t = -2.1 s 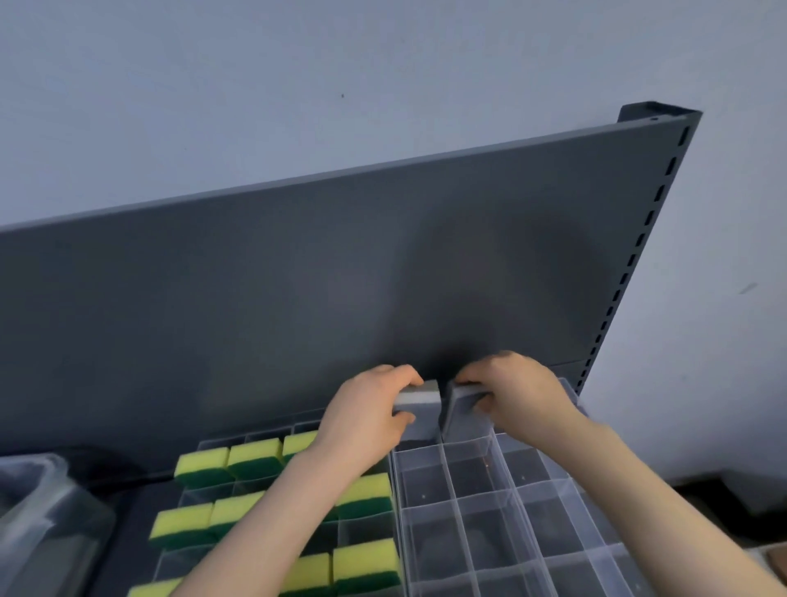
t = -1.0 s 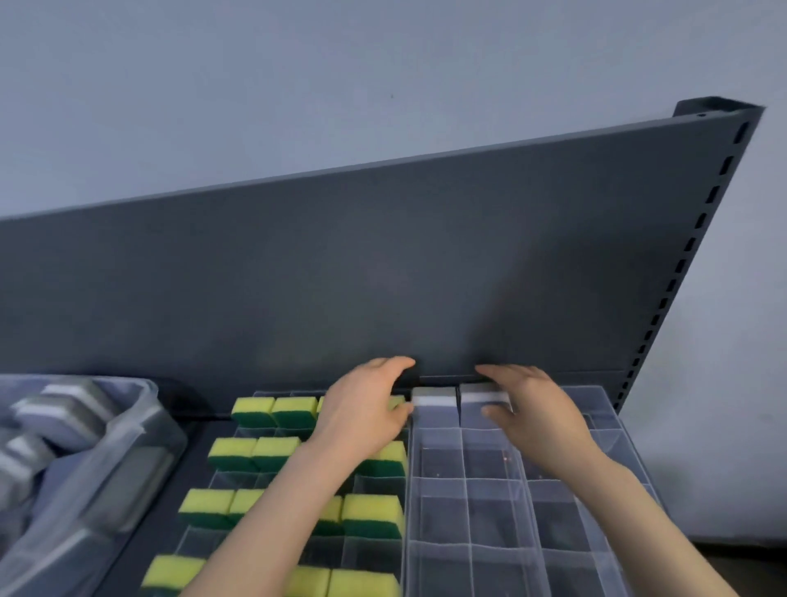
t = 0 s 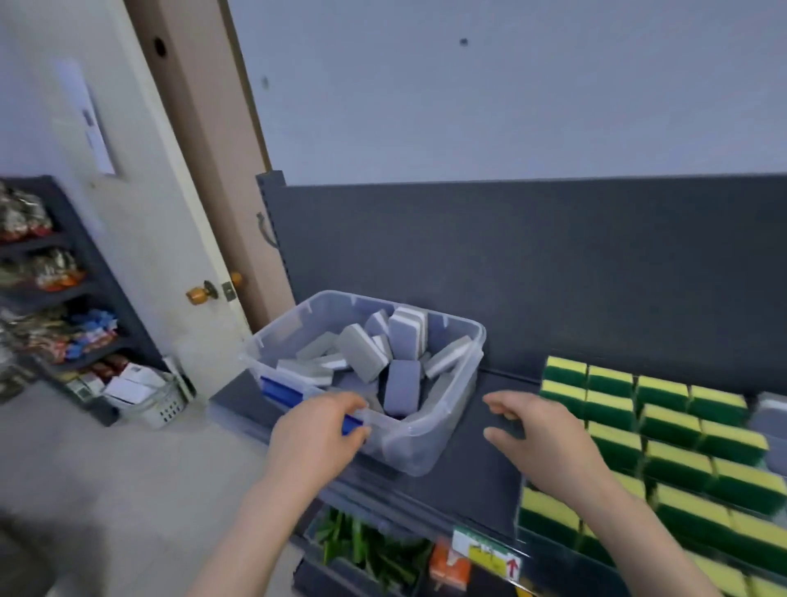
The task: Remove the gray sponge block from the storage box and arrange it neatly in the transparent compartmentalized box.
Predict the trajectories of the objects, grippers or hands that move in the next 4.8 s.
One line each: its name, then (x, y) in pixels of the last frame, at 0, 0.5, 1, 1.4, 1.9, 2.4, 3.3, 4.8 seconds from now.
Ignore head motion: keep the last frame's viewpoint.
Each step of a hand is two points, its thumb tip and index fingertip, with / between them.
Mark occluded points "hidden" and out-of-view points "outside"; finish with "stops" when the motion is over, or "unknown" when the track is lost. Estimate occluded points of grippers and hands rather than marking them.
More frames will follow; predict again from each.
gray sponge block: (362, 352) (362, 352) (360, 353) (365, 354) (367, 324) (364, 325) (444, 344) outside
gray sponge block: (405, 336) (405, 336) (405, 336) (405, 336) (402, 329) (410, 335) (507, 400) outside
left hand: (368, 423)/(369, 397) (324, 382)/(327, 365) (338, 338)/(334, 324) (355, 328)/(357, 321) (350, 298)/(347, 293) (352, 303)/(352, 295) (431, 334)/(433, 310) outside
right hand: (483, 426)/(480, 388) (395, 387)/(390, 358) (368, 348)/(368, 333) (374, 354)/(377, 337) (403, 317)/(396, 301) (408, 336)/(410, 319) (499, 404)/(521, 377) outside

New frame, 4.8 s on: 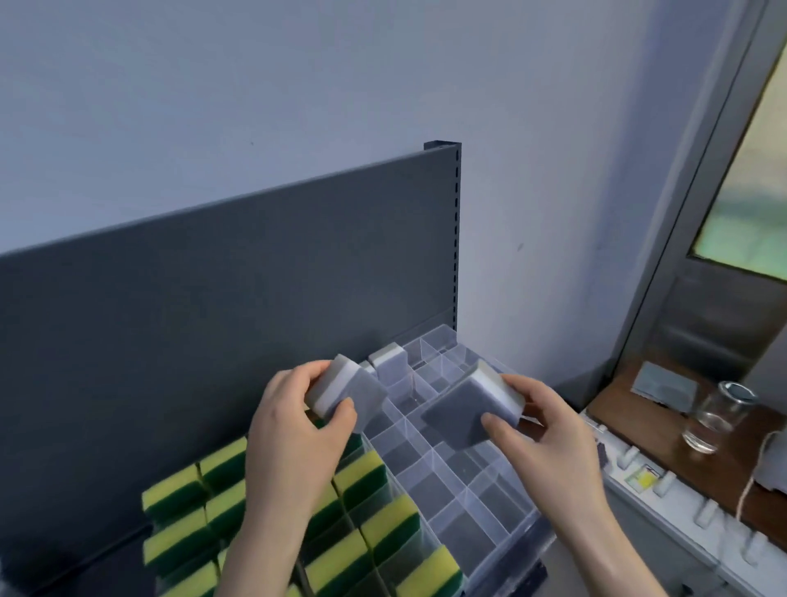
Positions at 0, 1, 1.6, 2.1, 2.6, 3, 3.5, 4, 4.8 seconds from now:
gray sponge block: (348, 393) (374, 395) (385, 408) stops
gray sponge block: (473, 406) (422, 379) (411, 393) stops
left hand: (345, 401)/(335, 372) (370, 398)/(367, 374) (366, 407)/(378, 395) (378, 397)/(360, 361) (211, 580)/(184, 556) outside unknown
right hand: (485, 420)/(492, 386) (441, 364)/(413, 361) (431, 375)/(416, 382) (407, 369)/(389, 345) (297, 483)/(258, 448) outside outside outside outside

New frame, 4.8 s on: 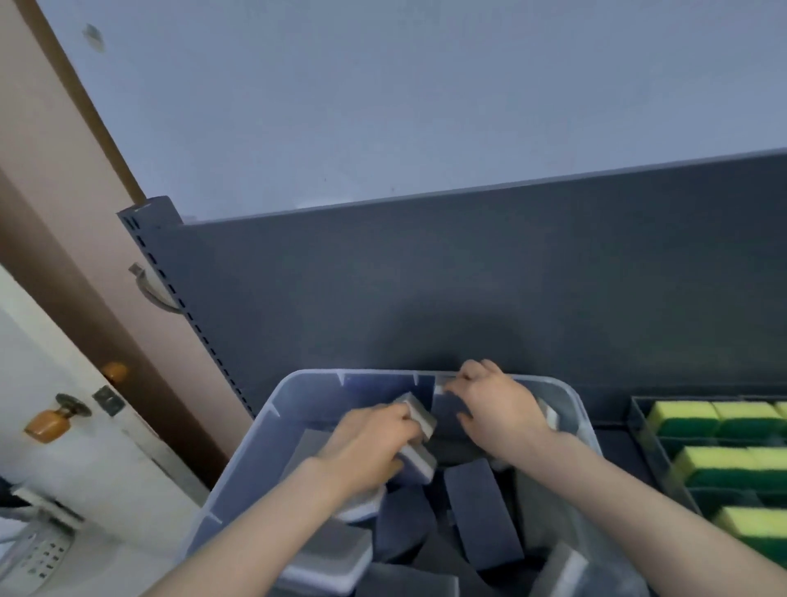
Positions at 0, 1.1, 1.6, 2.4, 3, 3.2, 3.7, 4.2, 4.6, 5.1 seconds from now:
gray sponge block: (413, 462) (437, 439) (702, 582) hidden outside outside outside outside outside outside
gray sponge block: (453, 410) (542, 503) outside hidden hidden outside outside outside outside outside
left hand: (401, 457)/(418, 440) (424, 433)/(422, 395) (693, 586)/(710, 538) unknown
right hand: (464, 405)/(451, 387) (562, 534)/(580, 476) outside unknown

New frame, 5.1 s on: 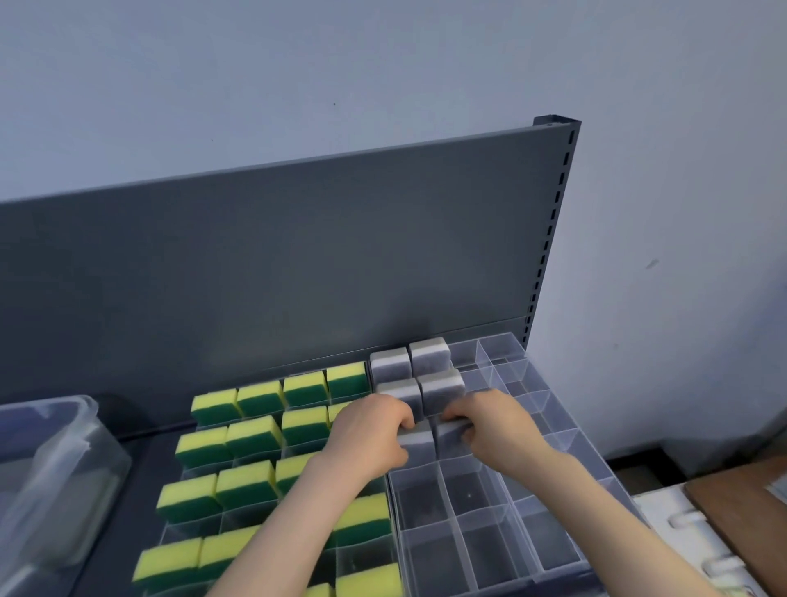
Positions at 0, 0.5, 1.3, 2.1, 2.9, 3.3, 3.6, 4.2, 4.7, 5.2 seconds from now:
left hand: (405, 442)/(418, 415) (412, 448)/(413, 400) outside/(62, 582) outside outside outside outside outside outside outside
right hand: (474, 425)/(437, 415) (466, 436)/(439, 403) (233, 533)/(212, 488) outside outside outside outside outside outside outside

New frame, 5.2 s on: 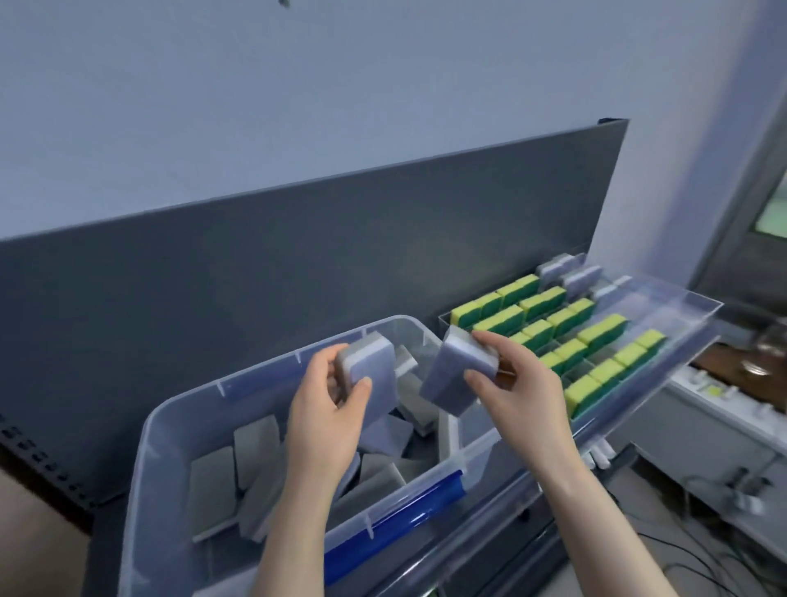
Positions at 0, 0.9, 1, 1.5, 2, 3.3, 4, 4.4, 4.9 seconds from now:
gray sponge block: (369, 379) (620, 339) (656, 338) (755, 332) (697, 277) (642, 289) (646, 300) (640, 307) (640, 306)
gray sponge block: (457, 370) (684, 345) (722, 348) outside (767, 297) (668, 282) (655, 290) (647, 300) (655, 295)
left hand: (362, 381)/(352, 352) (590, 340)/(595, 308) (623, 338)/(624, 302) (728, 341)/(719, 311) (680, 286)/(668, 261) (632, 300)/(628, 281) (630, 304)/(627, 296) (628, 313)/(624, 307) (629, 311)/(622, 302)
right hand: (470, 374)/(471, 331) (694, 348)/(698, 308) (731, 353)/(737, 312) outside (774, 304)/(777, 273) (674, 289)/(670, 267) (660, 284)/(633, 280) (654, 299)/(628, 295) (656, 302)/(633, 287)

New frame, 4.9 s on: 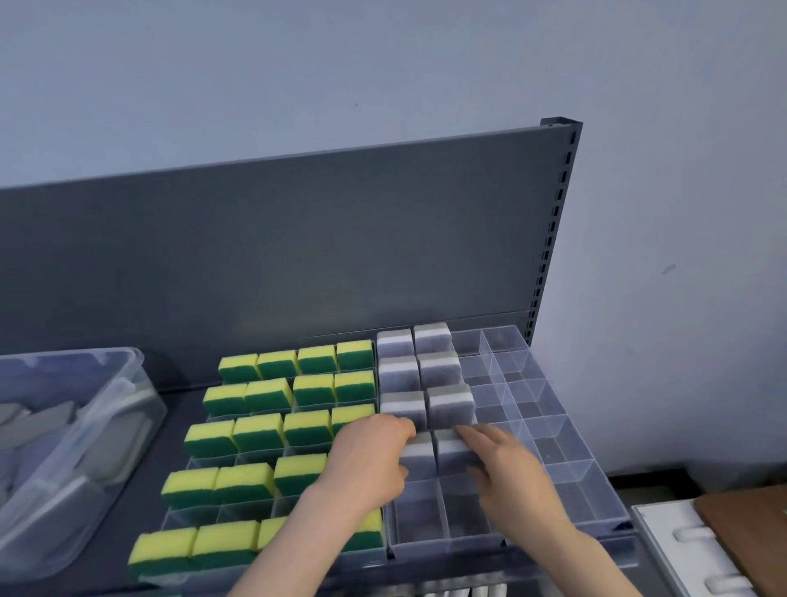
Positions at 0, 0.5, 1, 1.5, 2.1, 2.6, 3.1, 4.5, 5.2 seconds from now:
gray sponge block: outside outside outside outside outside outside outside (43, 374) (65, 438)
left hand: (403, 457)/(412, 437) (327, 452)/(314, 414) (97, 572)/(75, 535) outside outside outside outside outside outside
right hand: (470, 460)/(451, 417) (417, 420)/(401, 381) (245, 495)/(232, 437) outside outside outside outside outside outside

